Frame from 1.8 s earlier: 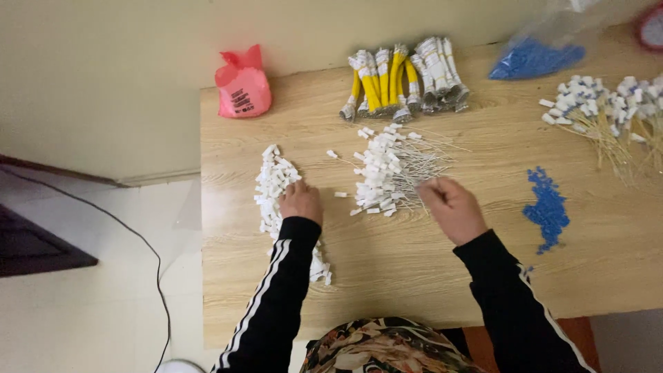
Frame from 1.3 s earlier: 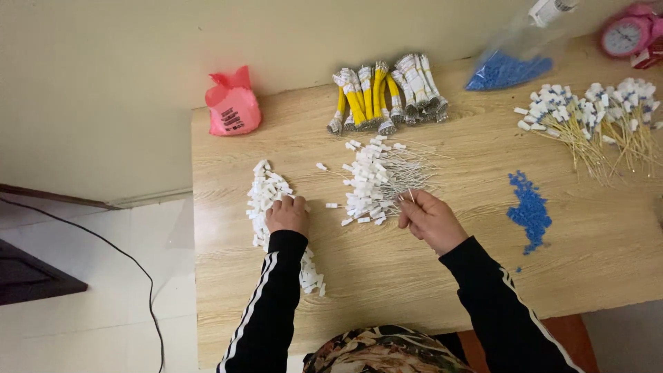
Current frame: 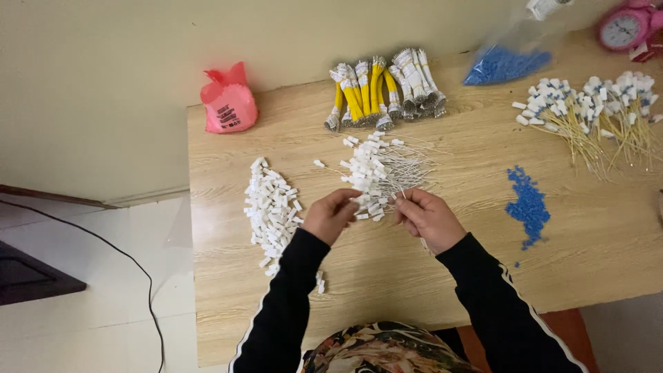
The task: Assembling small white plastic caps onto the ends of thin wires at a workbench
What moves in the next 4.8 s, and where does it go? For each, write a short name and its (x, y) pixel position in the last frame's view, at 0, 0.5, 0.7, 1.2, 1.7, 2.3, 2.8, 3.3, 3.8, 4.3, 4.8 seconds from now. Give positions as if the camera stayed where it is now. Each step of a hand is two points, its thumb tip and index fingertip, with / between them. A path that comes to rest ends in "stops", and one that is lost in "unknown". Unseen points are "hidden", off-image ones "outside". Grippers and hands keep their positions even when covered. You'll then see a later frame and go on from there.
small white plastic cap: (355, 200) (375, 199) (375, 199) (374, 194) (370, 196) (366, 187) (373, 193) (376, 195) (377, 196) (379, 185) hidden
left hand: (356, 207)/(359, 195) (381, 201)/(382, 197) (381, 201)/(382, 200) (375, 200)/(377, 189) (374, 202)/(373, 185) (367, 189)/(366, 179) (370, 191)/(368, 189) (373, 192)/(369, 193) (374, 190)/(370, 191) (383, 184)/(374, 182) (320, 198)/(307, 184)
right hand: (398, 200)/(395, 201) (395, 205)/(392, 206) (398, 198)/(394, 203) (398, 203)/(397, 202) (394, 203)/(393, 200) (391, 205)/(394, 201) (388, 204)/(393, 202) (389, 206)/(392, 203) (391, 204)/(392, 200) (398, 198)/(395, 191) (419, 186)/(416, 185)

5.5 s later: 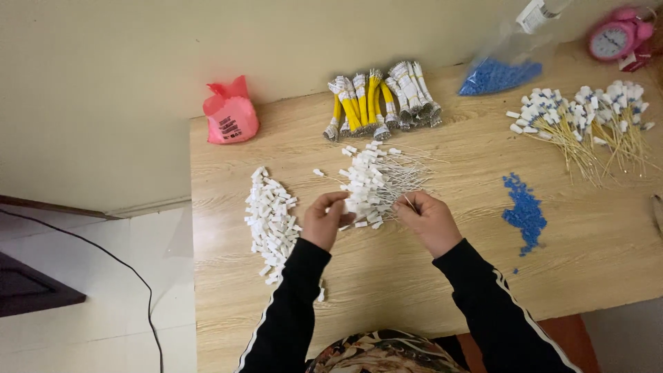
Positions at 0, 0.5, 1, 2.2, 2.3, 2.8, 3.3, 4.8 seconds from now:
small white plastic cap: (343, 203) (370, 206) (373, 207) (375, 203) (374, 204) (371, 204) (374, 207) hidden
thin white wire: (408, 201) (404, 205) (397, 207) (404, 201) (403, 202) (398, 204) (398, 205) (396, 186)
left hand: (341, 203)/(346, 194) (372, 207)/(374, 204) (375, 206)/(376, 204) (375, 212)/(375, 195) (375, 212)/(375, 196) (372, 211)/(372, 195) (373, 212)/(373, 198) (299, 234)/(298, 229)
right hand: (396, 206)/(396, 203) (397, 207)/(394, 207) (389, 210)/(388, 211) (397, 203)/(396, 202) (396, 204)/(396, 202) (393, 207)/(396, 202) (390, 207)/(391, 204) (398, 196)/(395, 188)

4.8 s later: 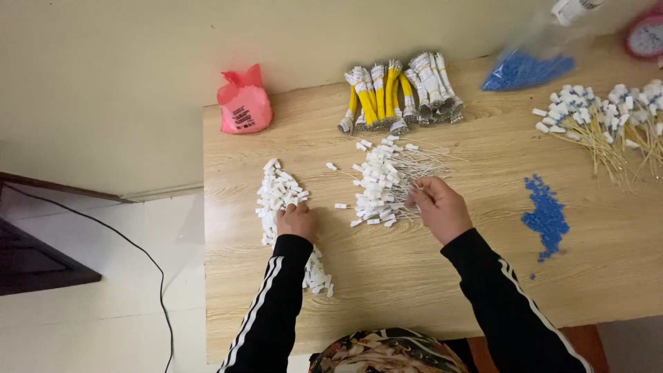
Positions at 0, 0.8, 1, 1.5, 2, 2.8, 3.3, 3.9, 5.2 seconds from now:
small white plastic cap: hidden hidden hidden hidden hidden hidden hidden (365, 211) (383, 213)
thin white wire: hidden (418, 207) (416, 208) (410, 208) (410, 204) (411, 182) hidden hidden hidden
thin white wire: hidden hidden hidden hidden hidden hidden (418, 230) (405, 220) (403, 218)
left hand: (310, 227)/(309, 222) (384, 205)/(385, 193) (380, 202)/(384, 193) (384, 206)/(383, 193) (386, 205)/(384, 194) (313, 229)/(312, 220) (330, 296)/(329, 279) (366, 224)/(365, 202) (377, 213)/(384, 204)
right hand: (414, 194)/(411, 186) (408, 211)/(409, 202) (403, 210)/(408, 204) (403, 210)/(406, 205) (404, 207)/(404, 203) (418, 189)/(412, 184) (415, 232)/(414, 230) (402, 220)/(400, 214) (400, 214)/(398, 212)

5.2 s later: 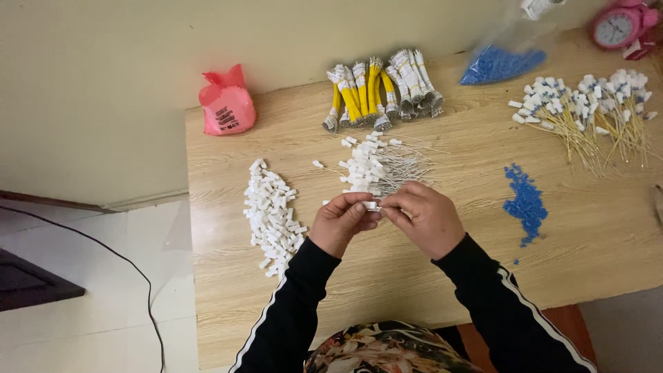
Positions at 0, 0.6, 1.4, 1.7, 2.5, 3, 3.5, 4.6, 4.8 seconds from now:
yellow wire bundle with paper wrap: (346, 95) (346, 95) (346, 95) (346, 95) (341, 78) (371, 170) (381, 207) (372, 203) (359, 204)
small white plastic cap: (370, 206) (371, 208) (359, 183) hidden hidden hidden hidden hidden hidden
thin white wire: (388, 209) (389, 209) (384, 184) hidden hidden hidden hidden hidden hidden
left hand: (363, 206)/(370, 198) (364, 208)/(368, 199) (354, 190)/(352, 179) (328, 204)/(328, 196) (324, 205)/(328, 194) (365, 186)/(364, 166) (393, 213)/(390, 194) (368, 213)/(376, 192) (363, 209)/(365, 187)
right hand: (385, 206)/(383, 204) (386, 209)/(385, 206) (385, 187)/(385, 183) (378, 152)/(381, 148) (342, 88)/(349, 97) (372, 176)/(370, 151) (393, 198)/(393, 196) (419, 161)/(416, 159) (381, 203)/(384, 190)

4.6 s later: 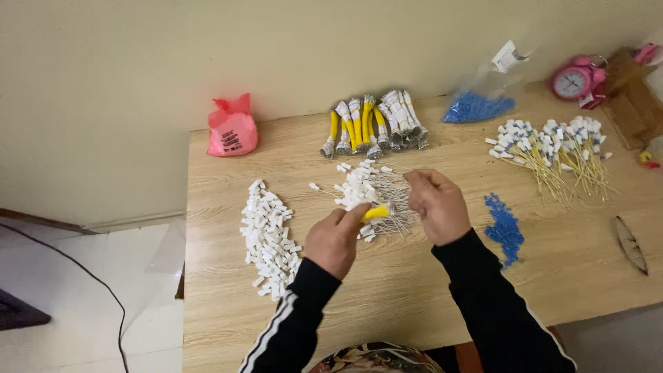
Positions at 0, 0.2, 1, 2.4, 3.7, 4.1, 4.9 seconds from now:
yellow wire bundle with paper wrap: (367, 216) (354, 217) (368, 225) (355, 216) (341, 248) (342, 239) (350, 235)
left hand: (363, 224)/(371, 205) (358, 222)/(360, 202) (367, 236)/(372, 216) (357, 227)/(357, 209) (344, 252)/(346, 241) (345, 240)/(346, 229) (359, 239)/(362, 222)
right hand: (410, 177)/(407, 176) (375, 216)/(378, 205) (403, 185)/(398, 186) (393, 198)/(393, 199) (568, 265)/(571, 256) (497, 229)/(495, 221) (385, 207)/(386, 192)

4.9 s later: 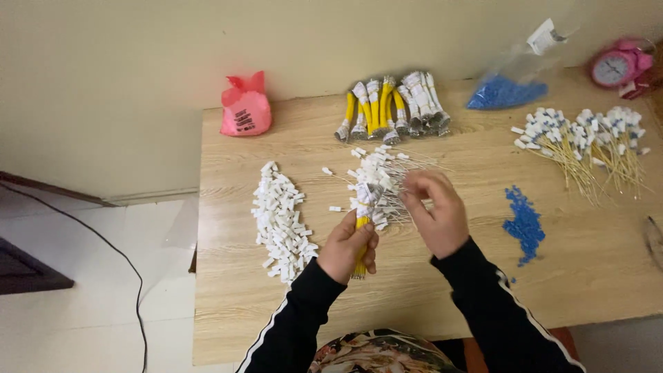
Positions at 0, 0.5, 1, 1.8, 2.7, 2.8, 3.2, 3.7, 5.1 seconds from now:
yellow wire bundle with paper wrap: (363, 224) (369, 226) (367, 222) (347, 213) (370, 223) (358, 217) (355, 211) (342, 221) (380, 232)
thin rubber band: (364, 214) (373, 213) (378, 208) (379, 216) (395, 191) (387, 196) (381, 200) (424, 192) hidden
left hand: (371, 228)/(375, 211) (377, 233)/(378, 210) (373, 226)/(375, 208) (352, 215)/(352, 190) (371, 234)/(373, 208) (364, 229)/(361, 199) (359, 215)/(357, 194) (352, 231)/(351, 224) (385, 239)/(375, 212)
right hand: (400, 198)/(402, 183) (379, 213)/(382, 209) (387, 214)/(391, 216) (389, 204)/(388, 214) (399, 186)/(398, 190) (388, 204)/(387, 196) (384, 205)/(382, 201) (431, 195)/(427, 194) (406, 220)/(404, 208)

